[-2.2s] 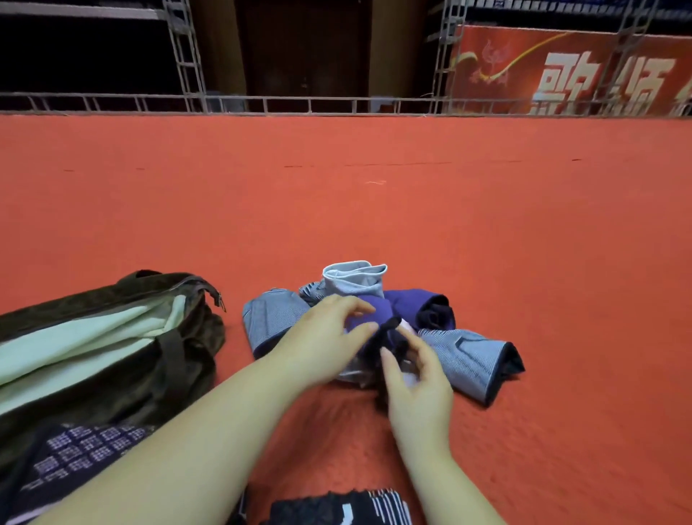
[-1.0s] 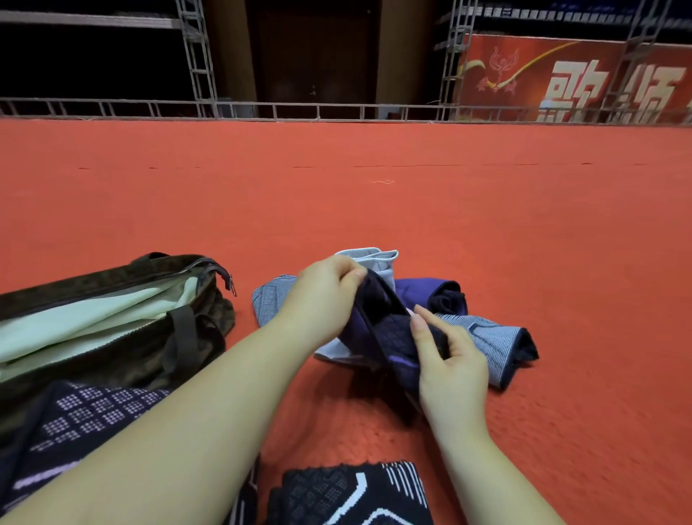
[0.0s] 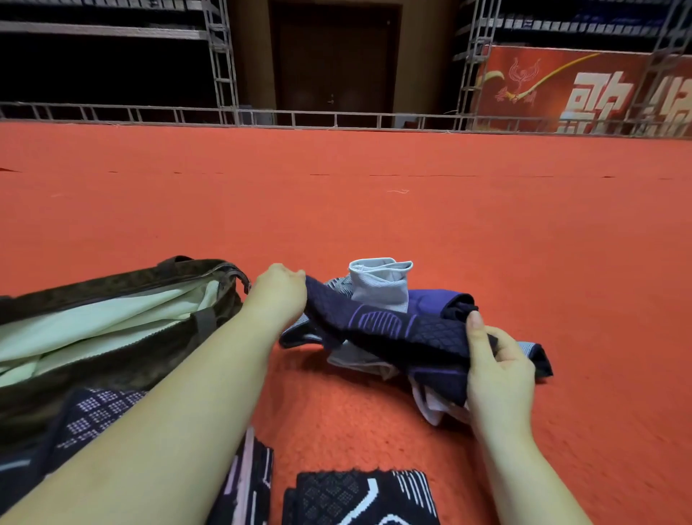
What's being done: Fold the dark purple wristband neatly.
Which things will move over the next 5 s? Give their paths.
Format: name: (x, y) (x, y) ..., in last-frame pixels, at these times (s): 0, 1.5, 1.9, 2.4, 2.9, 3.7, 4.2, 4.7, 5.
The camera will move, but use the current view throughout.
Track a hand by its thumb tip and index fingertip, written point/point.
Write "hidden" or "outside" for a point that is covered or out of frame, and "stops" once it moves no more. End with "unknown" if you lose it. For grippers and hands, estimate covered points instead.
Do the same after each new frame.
dark purple wristband: (389, 330) (422, 344) (402, 344) (400, 352) (419, 357) (414, 352) (418, 322) (420, 325) (411, 317)
left hand: (300, 272)/(285, 287) (326, 278)/(323, 265) (364, 282)/(372, 269) (378, 279)/(379, 269) (385, 332)/(385, 333) (392, 353)/(390, 329) (369, 275)/(363, 273) (406, 320)/(394, 291) (355, 274)/(359, 263)
right hand: (470, 310)/(454, 333) (508, 312)/(498, 323) (425, 328)/(444, 287) (416, 332)/(429, 343) (440, 317)/(448, 315) (418, 337)/(410, 341) (472, 311)/(463, 322) (468, 318)/(455, 325) (456, 321)/(450, 325)

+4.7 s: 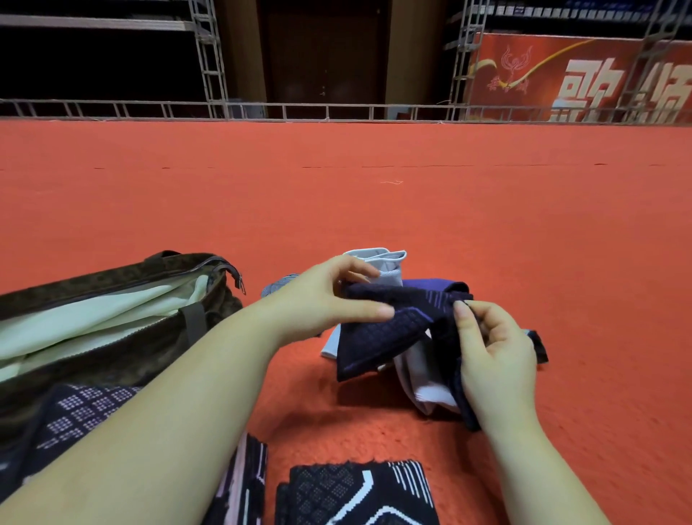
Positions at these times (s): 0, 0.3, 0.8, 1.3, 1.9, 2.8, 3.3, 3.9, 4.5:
dark purple wristband: (413, 314) (403, 306) (372, 287) (392, 356) (390, 350) (381, 323) (370, 332) (394, 365) outside
left hand: (398, 309)/(386, 280) (346, 264)/(349, 252) (270, 214)/(265, 212) (334, 339)/(316, 335) (379, 287)/(383, 290) (365, 283)/(395, 278) (337, 291)/(344, 296) (320, 293)/(334, 269) outside/(303, 488)
right hand: (461, 305)/(448, 313) (450, 309)/(444, 313) (464, 305)/(460, 309) (484, 312)/(473, 321) (432, 308)/(442, 302) (410, 313)/(417, 298) (390, 324)/(392, 315) (432, 331)/(425, 330) outside/(429, 442)

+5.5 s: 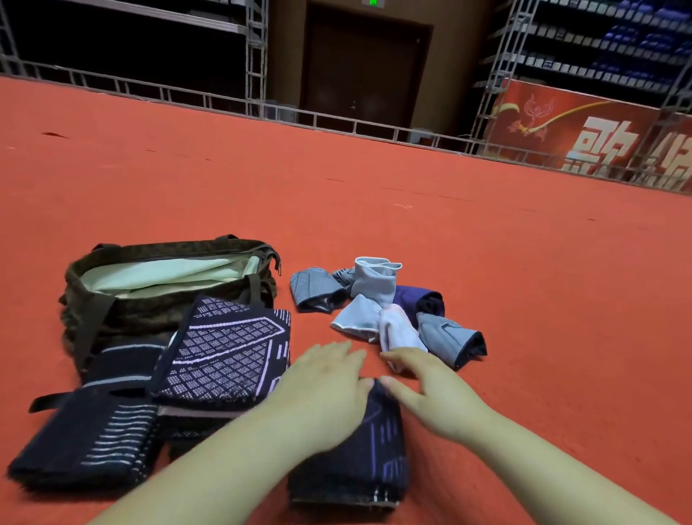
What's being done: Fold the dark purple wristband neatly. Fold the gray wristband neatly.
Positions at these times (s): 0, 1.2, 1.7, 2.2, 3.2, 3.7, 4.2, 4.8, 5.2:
dark purple wristband: (357, 444) hidden (357, 495) stops
gray and black patterned wristband: (317, 290) (326, 285) (353, 287) (359, 377) (370, 365) (378, 346) (424, 392) (422, 405) (390, 439)
left hand: (370, 369)/(366, 338) (309, 285)/(296, 284) (366, 261)/(356, 251) (337, 308)/(352, 317) unknown
right hand: (379, 378)/(376, 350) (343, 267)/(342, 271) (372, 235)/(369, 237) (370, 350)/(387, 334) (461, 327)/(440, 350) unknown

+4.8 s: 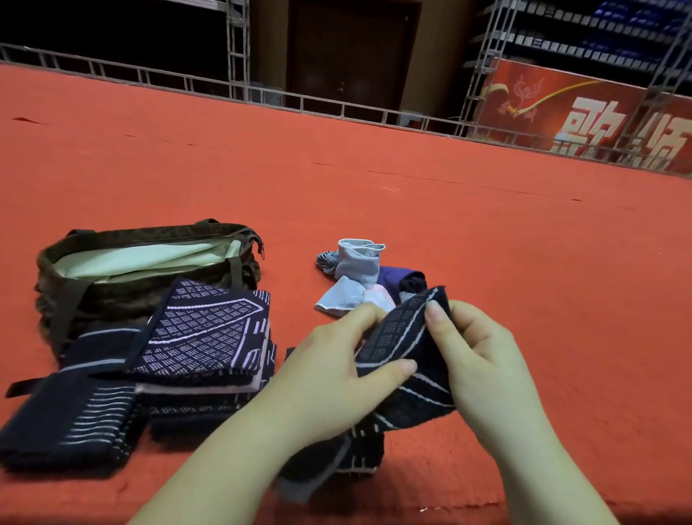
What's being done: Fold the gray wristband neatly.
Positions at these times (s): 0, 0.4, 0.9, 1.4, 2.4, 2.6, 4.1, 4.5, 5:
gray and black patterned wristband: (389, 373) (357, 406) (403, 395) (394, 364) (381, 405) (409, 409) (436, 423) (441, 426) (440, 412)
left hand: (424, 363)/(405, 343) (383, 357)/(381, 377) (340, 425)/(328, 412) (268, 330)/(264, 337) (345, 381)/(353, 365) (370, 364)/(359, 327) (363, 358)/(343, 342) (324, 339)/(320, 355) (376, 289)/(368, 305)
right hand: (420, 302)/(406, 328) (428, 309)/(415, 324) (503, 300)/(485, 313) (517, 308)/(494, 324) (374, 344)/(375, 359) (399, 336)/(400, 355) (444, 355)/(444, 385) (453, 363)/(447, 382) (483, 433)/(490, 428)

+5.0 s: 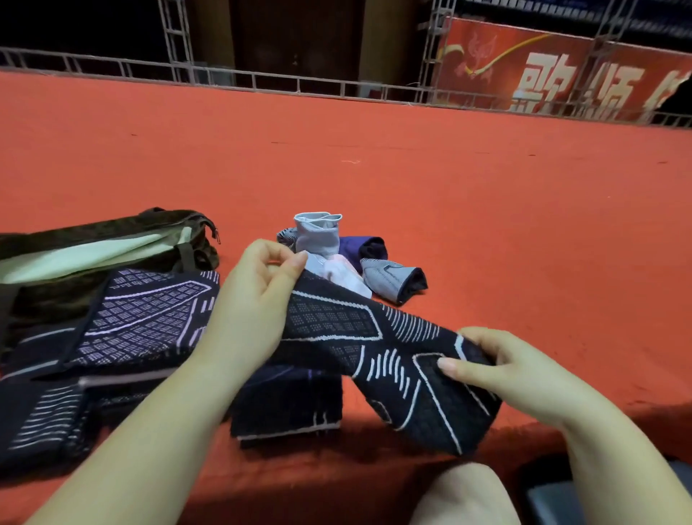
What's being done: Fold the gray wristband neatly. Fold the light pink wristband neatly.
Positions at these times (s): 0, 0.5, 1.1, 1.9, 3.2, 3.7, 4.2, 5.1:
gray and black patterned wristband: (384, 357) (418, 393) (405, 393) (454, 387) (434, 350) (306, 353) (322, 358) (307, 393)
left hand: (311, 248)/(304, 265) (433, 377)/(424, 330) (446, 440)/(420, 374) (430, 403)/(429, 380) (400, 354)/(397, 337) (258, 347)/(252, 317) (296, 347)/(284, 303) (317, 300)/(326, 285)
right hand: (427, 371)/(438, 367) (456, 356)/(454, 335) (455, 414)/(468, 367) (513, 355)/(526, 335) (450, 329)/(420, 327) (303, 339)/(327, 310) (303, 355)/(321, 311) (336, 325)/(335, 313)

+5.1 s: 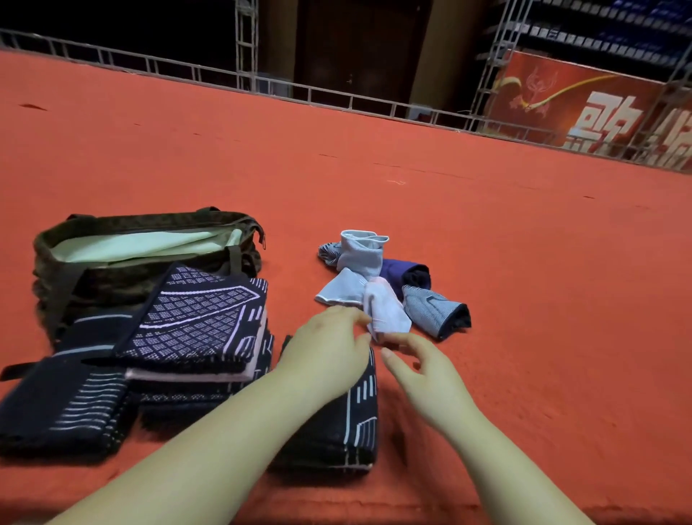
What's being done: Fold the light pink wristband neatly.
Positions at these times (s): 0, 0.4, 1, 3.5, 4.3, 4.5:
light pink wristband: (385, 306) (387, 308) (405, 293) (380, 381) (367, 363) (351, 360)
left hand: (366, 326)/(375, 310) (383, 307)/(366, 308) (392, 295)/(399, 294) (316, 295)/(323, 301) (353, 336)/(357, 338) (351, 323)/(358, 336)
right hand: (378, 354)/(378, 340) (395, 324)/(394, 325) (436, 287)/(430, 293) (441, 368)/(438, 381) (363, 396)/(378, 335) (397, 358)/(380, 345)

